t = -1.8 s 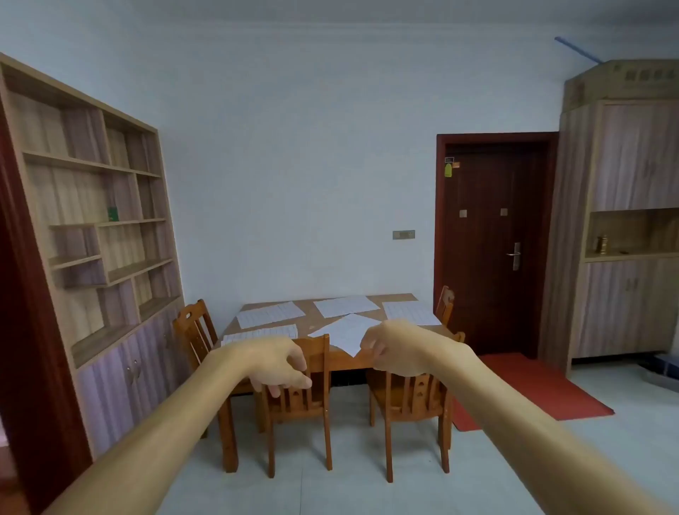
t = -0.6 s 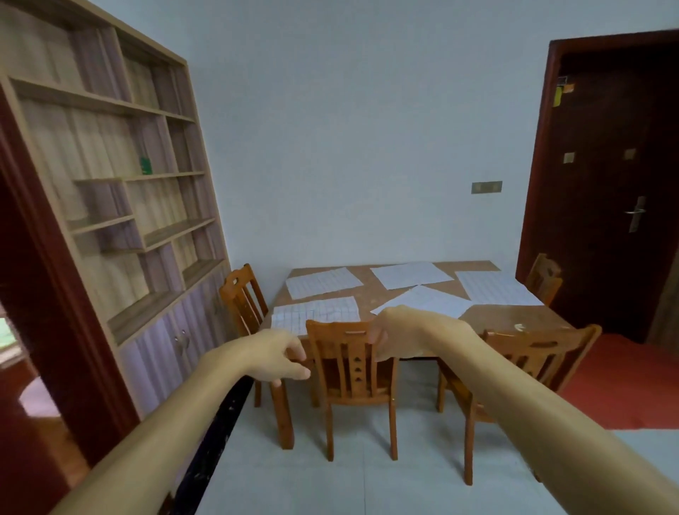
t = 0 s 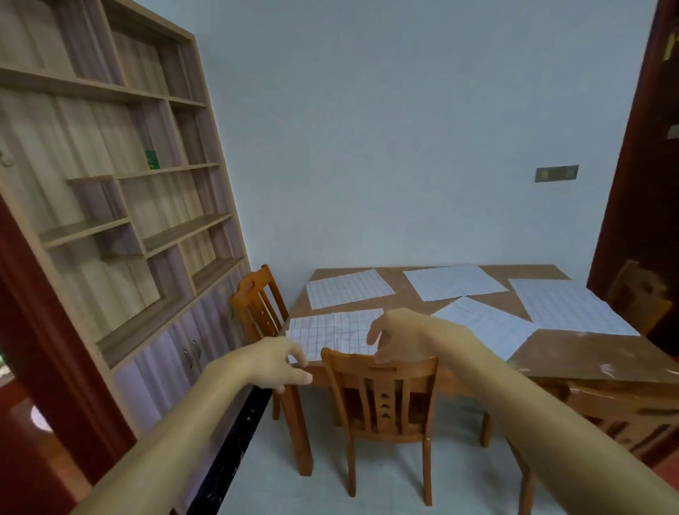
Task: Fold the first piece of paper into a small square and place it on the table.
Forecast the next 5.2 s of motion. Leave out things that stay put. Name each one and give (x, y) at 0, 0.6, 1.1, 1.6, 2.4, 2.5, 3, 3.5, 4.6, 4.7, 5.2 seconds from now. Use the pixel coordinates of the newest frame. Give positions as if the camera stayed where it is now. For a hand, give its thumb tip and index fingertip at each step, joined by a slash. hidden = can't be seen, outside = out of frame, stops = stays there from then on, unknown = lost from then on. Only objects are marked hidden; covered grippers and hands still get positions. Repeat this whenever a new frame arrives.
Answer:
white grid-patterned sheet: (335, 332) (335, 332) (335, 332) (335, 332) (335, 332) (335, 332) (335, 332) (338, 340) (329, 325) (324, 327) (312, 328)
left hand: (313, 378)/(310, 365) (242, 319)/(242, 315) (236, 299)/(238, 298) (268, 264)/(268, 265) (284, 279)/(287, 280) (285, 283)/(288, 285) (286, 321)/(298, 319) (283, 342)/(294, 336) (283, 315)/(284, 315) (281, 313)/(282, 316) (284, 304)/(286, 303)
right hand: (376, 355)/(367, 340) (291, 313)/(290, 306) (268, 295)/(269, 290) (294, 256)/(295, 253) (305, 274)/(305, 271) (305, 279)/(306, 276) (291, 324)/(303, 316) (274, 364)/(291, 354) (317, 323)/(313, 324) (321, 324)/(317, 324) (320, 321)/(329, 325)

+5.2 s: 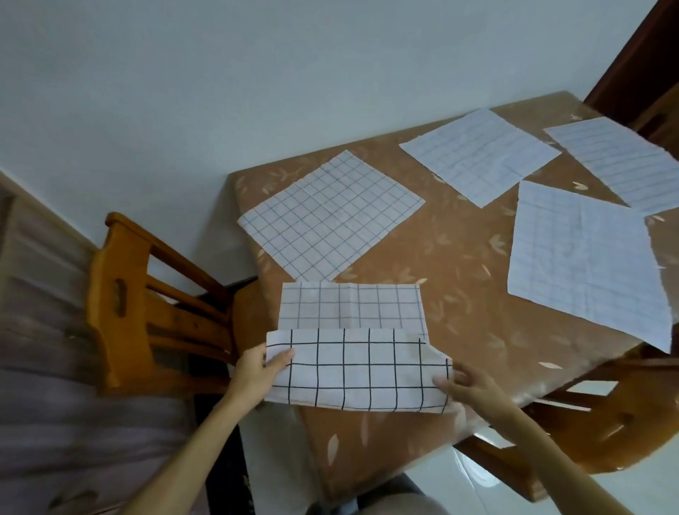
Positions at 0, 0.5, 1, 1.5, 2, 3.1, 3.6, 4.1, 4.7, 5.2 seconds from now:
white grid-patterned sheet: (355, 350) (361, 335) (363, 335) (361, 325) (358, 323) (353, 325) (354, 326) (369, 318) (402, 326) (406, 335)
left hand: (293, 352)/(294, 346) (298, 346)/(282, 347) (309, 366)/(298, 343) (306, 346)/(297, 324) (300, 344)/(282, 332) (300, 365)/(290, 375) (302, 379)/(289, 379) (346, 365)/(343, 367) (355, 378)/(346, 359) (373, 352)/(370, 352)
right hand: (434, 381)/(438, 367) (440, 342)/(442, 334) (428, 319)/(430, 320) (418, 313)/(427, 285) (425, 315)/(427, 295) (419, 348)/(401, 321) (434, 341)/(436, 324) (384, 378)/(372, 350) (445, 370)/(440, 371) (466, 360)/(462, 359)

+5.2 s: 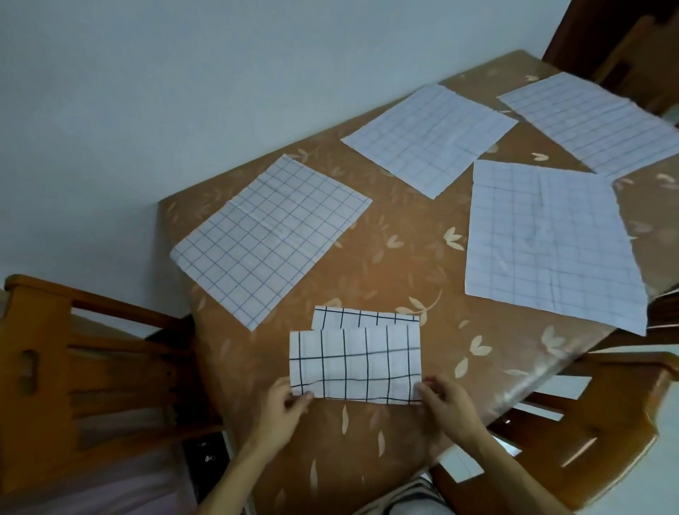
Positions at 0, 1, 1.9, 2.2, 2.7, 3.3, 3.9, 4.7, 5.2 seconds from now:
white grid-patterned sheet: (358, 359) (355, 371) (355, 366) (355, 368) (355, 369) (349, 365) (327, 387) (317, 398) (319, 398)
left hand: (312, 393)/(311, 393) (299, 407)/(296, 401) (325, 427)/(323, 403) (325, 432)/(325, 406) (311, 436)/(318, 408) (350, 438)/(352, 404) (311, 440)/(330, 421) (292, 431)/(292, 439) (279, 427)/(276, 438)
right hand: (417, 386)/(414, 384) (415, 391)/(420, 387) (369, 400)/(354, 371) (386, 407)/(377, 368) (415, 380)/(419, 368) (392, 395)/(399, 418) (404, 399)/(383, 369) (356, 395)/(354, 366) (360, 392)/(361, 367)

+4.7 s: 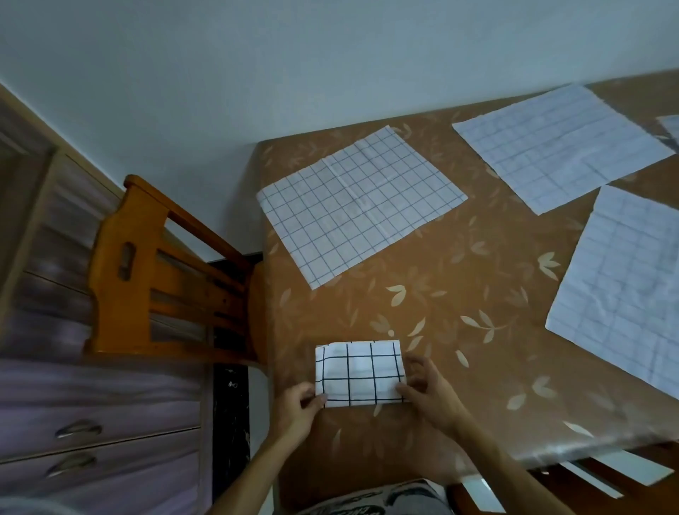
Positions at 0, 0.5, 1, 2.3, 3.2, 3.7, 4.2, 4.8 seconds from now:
white grid-patterned sheet: (360, 374) (360, 374) (364, 372) (352, 374) (357, 373) (360, 371) (370, 395) (368, 394)
left hand: (327, 394)/(326, 401) (316, 386)/(311, 394) (341, 407)/(349, 365) (331, 392)/(313, 361) (315, 391)/(313, 400) (315, 389)/(311, 365) (337, 420)/(349, 408) (337, 416)/(349, 402)
right hand: (399, 386)/(404, 357) (403, 384)/(410, 361) (402, 378)/(405, 364) (365, 392)/(374, 354) (362, 416)/(352, 398) (373, 406)/(367, 400) (401, 412)/(389, 392) (400, 414)/(388, 396)

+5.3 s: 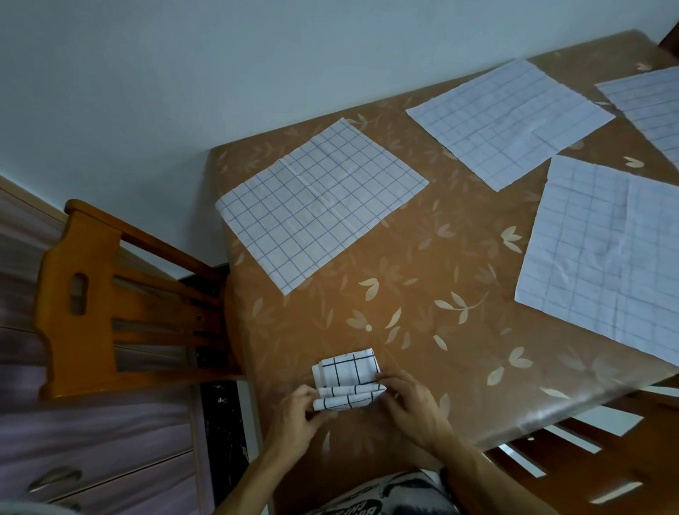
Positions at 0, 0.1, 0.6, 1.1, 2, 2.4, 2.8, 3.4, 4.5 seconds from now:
white grid-patterned sheet: (348, 381) (346, 380) (349, 370) (350, 373) (346, 373) (345, 373) (357, 373) (377, 347) (377, 349)
left hand: (339, 415)/(332, 402) (337, 412)/(325, 407) (333, 392)/(329, 405) (337, 388)/(325, 382) (344, 390)/(344, 358) (346, 390)/(338, 354) (348, 383)/(341, 346) (364, 372)/(372, 343) (367, 386)/(362, 352)
right hand: (381, 391)/(372, 386) (376, 391)/(375, 388) (378, 367)/(386, 380) (375, 366)/(391, 366) (351, 379)/(354, 345) (350, 378)/(357, 343) (362, 365)/(370, 341) (388, 341)/(388, 314) (387, 362)/(395, 330)

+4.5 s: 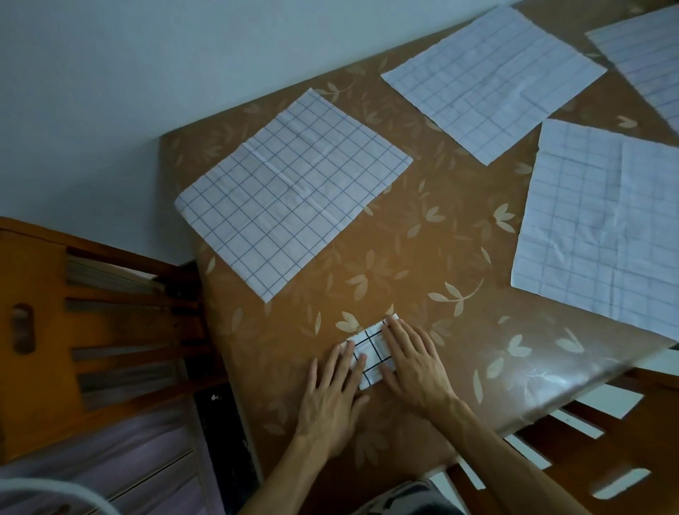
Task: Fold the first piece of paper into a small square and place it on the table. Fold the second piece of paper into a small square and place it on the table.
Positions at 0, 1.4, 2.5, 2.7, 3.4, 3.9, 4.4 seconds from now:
white grid-patterned sheet: (291, 190) (291, 190) (283, 199) (277, 222) (240, 286) (256, 297) (259, 305)
left hand: (365, 394)/(356, 356) (168, 322)/(179, 316) (219, 273)/(224, 252) (188, 278)/(193, 271) (155, 313)/(167, 314) (155, 345)/(162, 330) (166, 331)/(166, 324)
right hand: (383, 365)/(389, 329) (238, 342)/(239, 331) (269, 270)/(271, 274) (272, 294)/(272, 300) (277, 403)/(299, 388) (288, 331)/(292, 327) (313, 349)/(307, 353)

